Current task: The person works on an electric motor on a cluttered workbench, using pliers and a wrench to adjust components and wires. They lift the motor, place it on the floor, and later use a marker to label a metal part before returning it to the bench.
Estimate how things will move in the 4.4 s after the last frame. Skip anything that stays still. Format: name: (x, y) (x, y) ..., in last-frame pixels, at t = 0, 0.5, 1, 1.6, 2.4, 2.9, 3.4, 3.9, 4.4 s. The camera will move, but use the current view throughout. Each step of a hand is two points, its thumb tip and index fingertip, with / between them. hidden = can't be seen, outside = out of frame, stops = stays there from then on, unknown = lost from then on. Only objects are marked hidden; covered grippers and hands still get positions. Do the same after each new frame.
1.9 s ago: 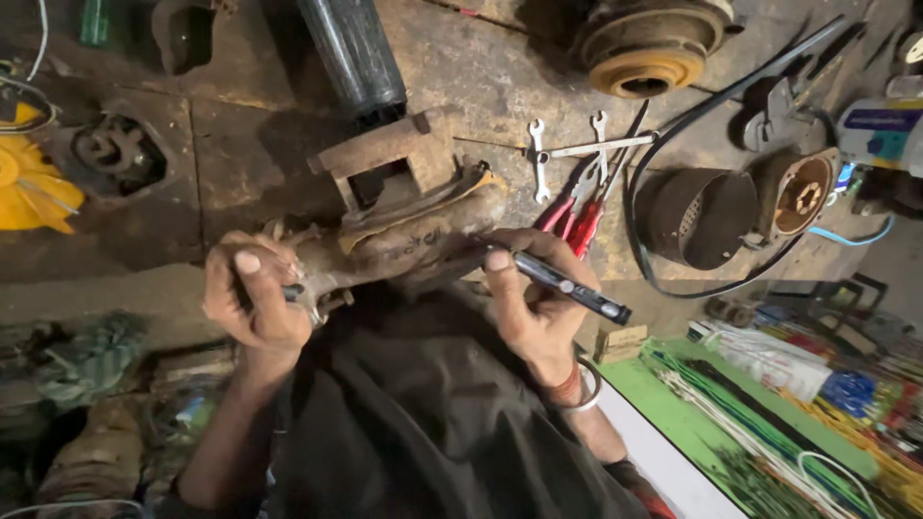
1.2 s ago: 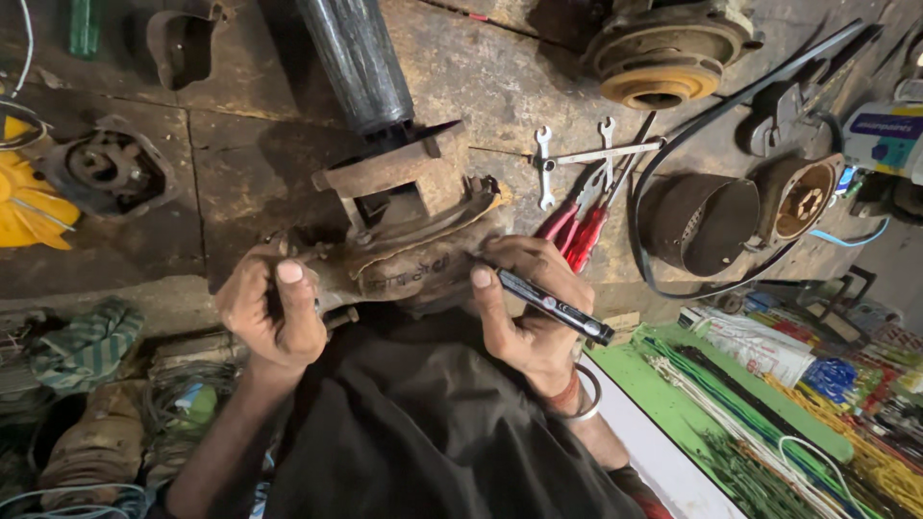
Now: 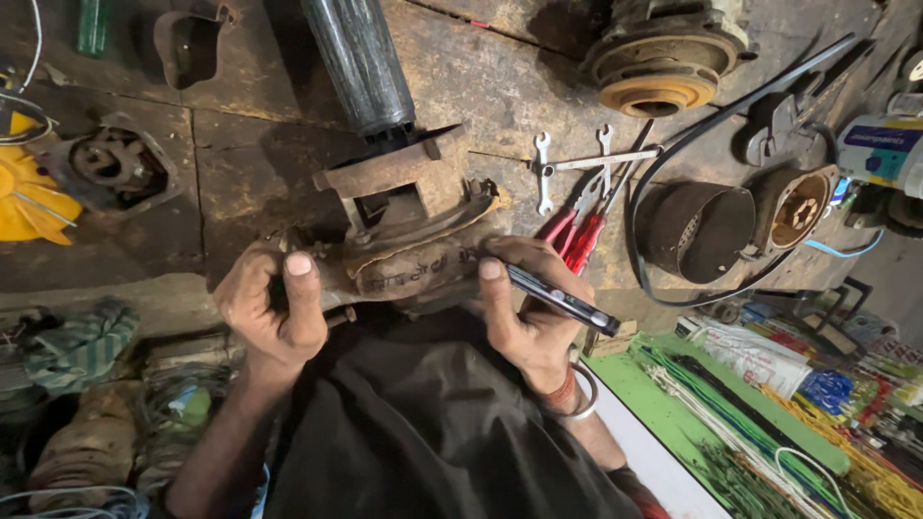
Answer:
black marker pen: (555, 298) (560, 300) (554, 295) (554, 294) (537, 303) (584, 292) (506, 359) (453, 388) (480, 390)
left hand: (297, 259)/(283, 288) (300, 256)/(292, 270) (300, 257)/(288, 278) (297, 257)/(286, 275) (298, 254)/(288, 276) (272, 249)/(283, 272) (377, 301)/(424, 322) (411, 387)/(421, 373) (424, 462)/(437, 416)
right hand: (490, 262)/(494, 251) (498, 265)/(501, 259) (502, 257)/(507, 249) (506, 257)/(509, 248) (482, 267)/(494, 261) (538, 265)/(540, 253) (488, 413)/(488, 383) (433, 433)/(448, 421) (423, 436)/(443, 413)

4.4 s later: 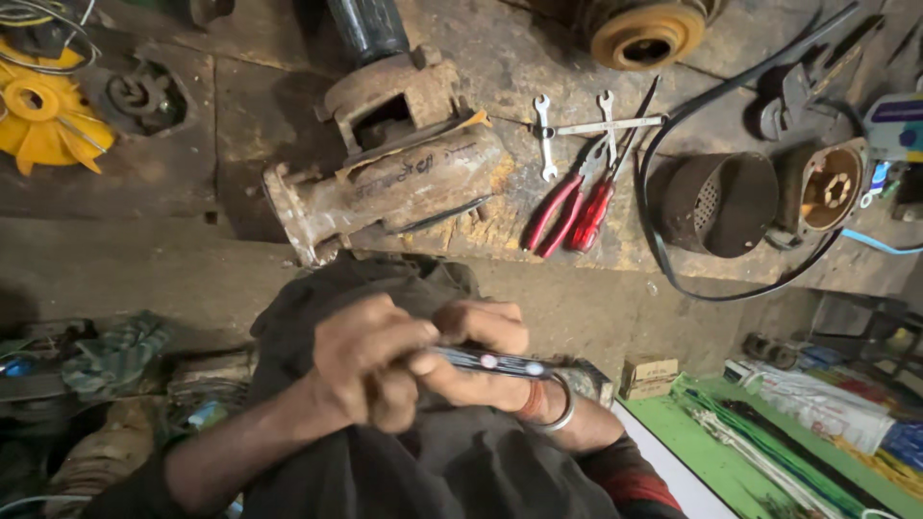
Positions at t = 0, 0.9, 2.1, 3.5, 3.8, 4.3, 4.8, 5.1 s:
black marker pen: (487, 362) hidden (230, 218) (230, 218) (230, 218) (230, 218) (242, 231) (262, 236)
rusty pump housing with motor rotor: (392, 147) (415, 130) (372, 94) (384, 80) stops
left hand: (406, 359)/(425, 325) (327, 197)/(322, 191) (324, 170)/(286, 147) (292, 209)/(210, 183) (254, 319)/(234, 320) (199, 383)/(201, 385) (239, 291)/(247, 291) (267, 295)/(277, 293)
right hand: (413, 357)/(435, 339) outside (369, 89)/outside (527, 220)/(529, 207) (373, 275)/(368, 266) (208, 283)/(216, 270) (191, 262)/(183, 248) (195, 268)/(192, 263)

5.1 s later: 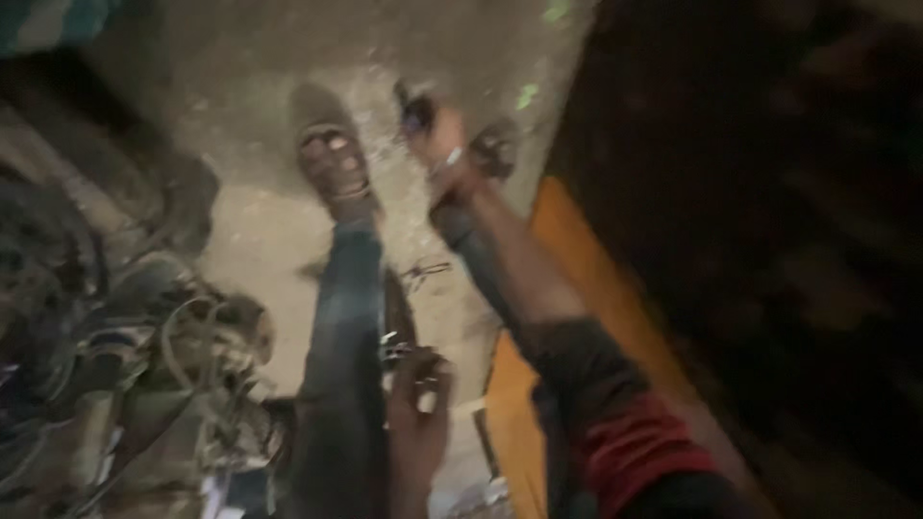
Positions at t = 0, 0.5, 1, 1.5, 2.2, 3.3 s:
black marker pen: (415, 118) (458, 425) hidden hidden hidden hidden
left hand: (448, 358)/(435, 340) (500, 447)/(507, 439) outside outside outside outside
right hand: (381, 90)/(385, 69) outside outside outside outside outside

